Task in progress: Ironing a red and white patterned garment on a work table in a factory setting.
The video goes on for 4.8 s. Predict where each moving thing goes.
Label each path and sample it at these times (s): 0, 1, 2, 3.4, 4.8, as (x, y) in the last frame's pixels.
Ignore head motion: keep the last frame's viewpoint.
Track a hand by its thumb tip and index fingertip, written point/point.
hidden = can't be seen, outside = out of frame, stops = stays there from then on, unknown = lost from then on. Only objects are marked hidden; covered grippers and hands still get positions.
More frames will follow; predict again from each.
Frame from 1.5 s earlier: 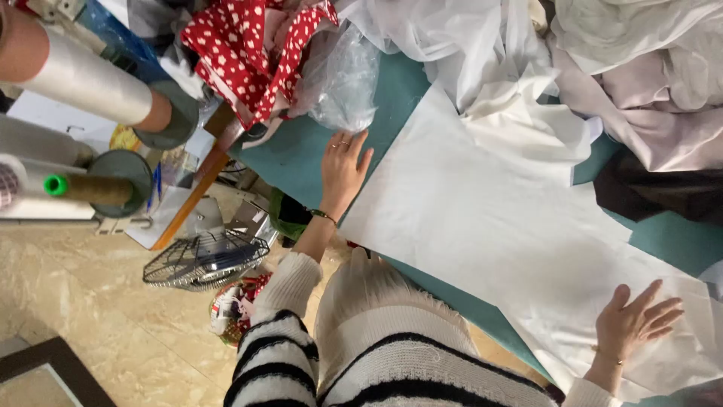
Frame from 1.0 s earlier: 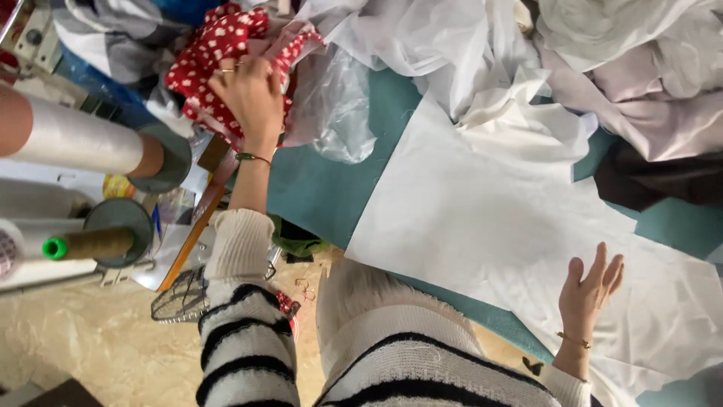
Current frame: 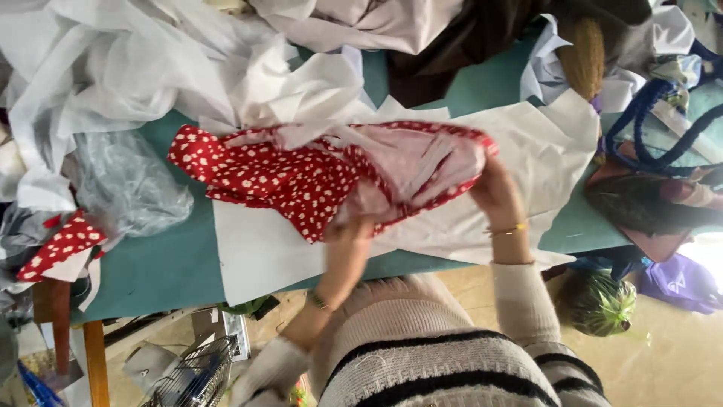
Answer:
red and white floral garment: (339, 175) (296, 95) (364, 161) (365, 163) (356, 168)
left hand: (372, 214)/(379, 205) (143, 197)/(157, 195) (302, 247)/(308, 238) (468, 182)/(471, 151) (457, 188)/(452, 157)
right hand: (484, 146)/(467, 145) outside (552, 161)/(567, 144) (497, 63)/(494, 56) (607, 212)/(647, 182)

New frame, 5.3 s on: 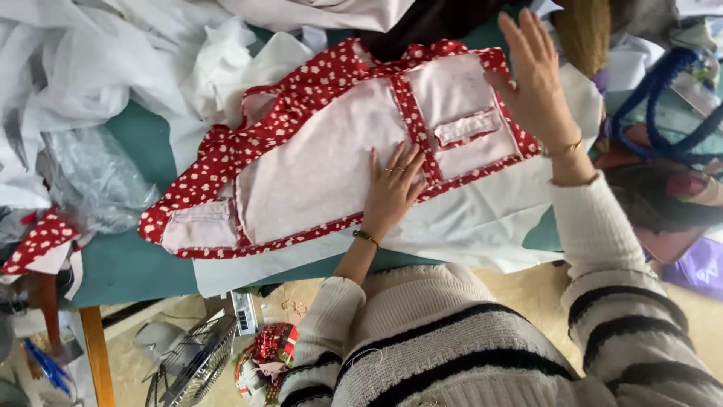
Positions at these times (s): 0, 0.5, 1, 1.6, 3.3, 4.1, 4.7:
pale pink fabric: (328, 14) (328, 14) outside outside outside stops
dark brown fabric: (441, 20) (441, 20) (441, 20) (441, 20) outside outside outside
right hand: (489, 69)/(503, 21) (441, 8)/outside outside outside outside outside outside/(459, 4)

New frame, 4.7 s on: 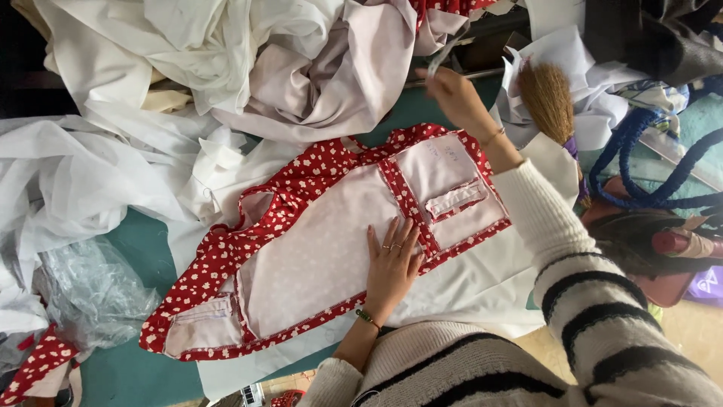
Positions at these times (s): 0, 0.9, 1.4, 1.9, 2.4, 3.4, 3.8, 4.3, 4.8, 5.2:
brown rounded pressing pad: (480, 51) (482, 40) (485, 32) outside outside (548, 96) (620, 214) (599, 319) outside outside
white measuring tape: (441, 57) (464, 57) (464, 57) (464, 57) (464, 57) (464, 57) (464, 57) (464, 57) (482, 143) (459, 105)
left hand: (423, 253)/(418, 228) (425, 256)/(418, 228) (424, 256)/(418, 229) (426, 259)/(420, 232) (424, 255)/(418, 228) (434, 276)/(434, 247) (405, 276)/(420, 261) (461, 218)/(481, 216) (467, 216)/(490, 177) (453, 162)/(448, 155)
right hand: (431, 80)/(430, 89) (472, 49)/(489, 30) (494, 10)/(492, 26) outside outside (622, 92)/(599, 90) (711, 244)/(705, 239) outside/(666, 382) outside outside

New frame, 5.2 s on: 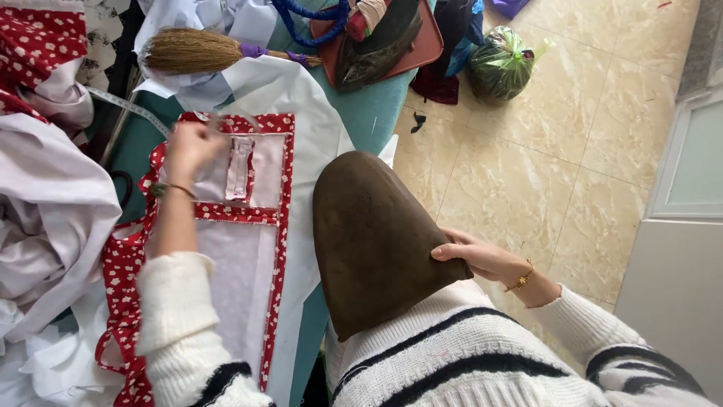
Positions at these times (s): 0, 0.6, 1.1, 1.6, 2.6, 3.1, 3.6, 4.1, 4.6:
red and white floral garment: (215, 249) (215, 249) (192, 271) (192, 313) (199, 308) (202, 309) (201, 311) (208, 312) (249, 301)
brown rounded pressing pad: (378, 243) (379, 239) (364, 254) (294, 281) (283, 269) stops
white measuring tape: (141, 111) (98, 26) hidden hidden hidden hidden hidden hidden hidden
left hand: (222, 139)/(214, 138) (291, 226)/(282, 204) (270, 239)/(266, 235) (264, 252)/(261, 252) (285, 299)/(285, 302) (292, 292)/(285, 300) (288, 302)/(279, 300) (274, 333)/(271, 322) (335, 332)/(334, 324)
right hand: (432, 254)/(418, 234) (437, 251)/(429, 245) (424, 266)/(423, 236) (327, 244)/(325, 217) (309, 161)/(317, 154) (316, 212)/(324, 213) (302, 226)/(309, 221) (313, 170)/(329, 184) (348, 177)/(356, 183)

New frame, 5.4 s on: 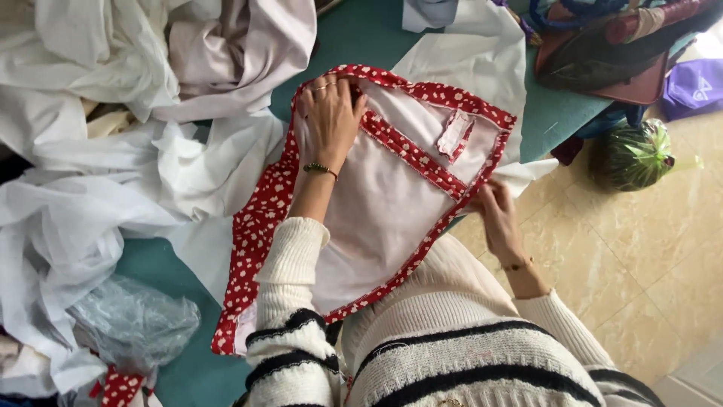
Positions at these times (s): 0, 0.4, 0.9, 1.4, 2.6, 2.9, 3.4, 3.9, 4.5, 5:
red and white floral garment: (367, 198) (369, 195) (384, 184) (389, 179) (387, 184) (386, 192) stops
dark steam iron with red handle: (616, 47) (616, 47) (616, 47) (616, 47) (616, 47) (616, 47) (616, 47) (616, 47) (616, 47) (616, 72)
left hand: (366, 94)/(346, 89) (364, 87)/(335, 95) (360, 104)/(340, 99) (363, 114)/(346, 103) (458, 177)/(452, 134) (439, 173)/(414, 130) (393, 159)/(376, 124) (390, 154)/(364, 122) (481, 176)/(454, 163) (457, 190)/(430, 171)
right hand: (483, 189)/(480, 181) (473, 177)/(474, 165) (482, 156)/(485, 156) (483, 179)/(484, 179) (477, 129)/(489, 129) (556, 213)/(567, 217) (447, 189)/(447, 150) (473, 202)/(474, 164) (625, 50)/(642, 2) (618, 68)/(617, 30)

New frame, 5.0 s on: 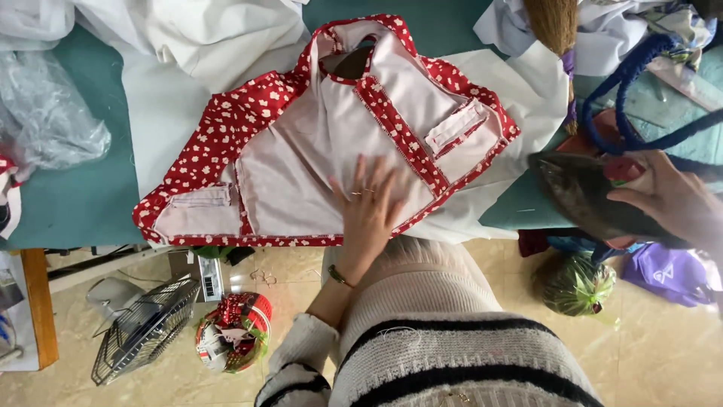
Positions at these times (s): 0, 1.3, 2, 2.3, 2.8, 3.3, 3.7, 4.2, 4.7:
red and white floral garment: (322, 147) (294, 132) (288, 126) stops
dark steam iron with red handle: (604, 194) (408, 137) (424, 166) (396, 124) (406, 134) (392, 111) (399, 123) (461, 205) (473, 226)
left hand: (408, 197)/(396, 163) (325, 74)/(320, 63) (363, 107)/(365, 70) (341, 91)/(340, 56) (361, 105)/(357, 65) (345, 103)/(333, 55) (355, 104)/(350, 63) (373, 114)/(369, 77) (376, 110)/(369, 73)
right hand: (609, 193)/(633, 161) (400, 124)/(430, 103) (416, 161)/(449, 137) (386, 112)/(418, 86) (395, 117)/(429, 95) (378, 85)/(412, 63) (381, 100)/(413, 77) (452, 210)/(482, 186) (470, 232)/(498, 215)

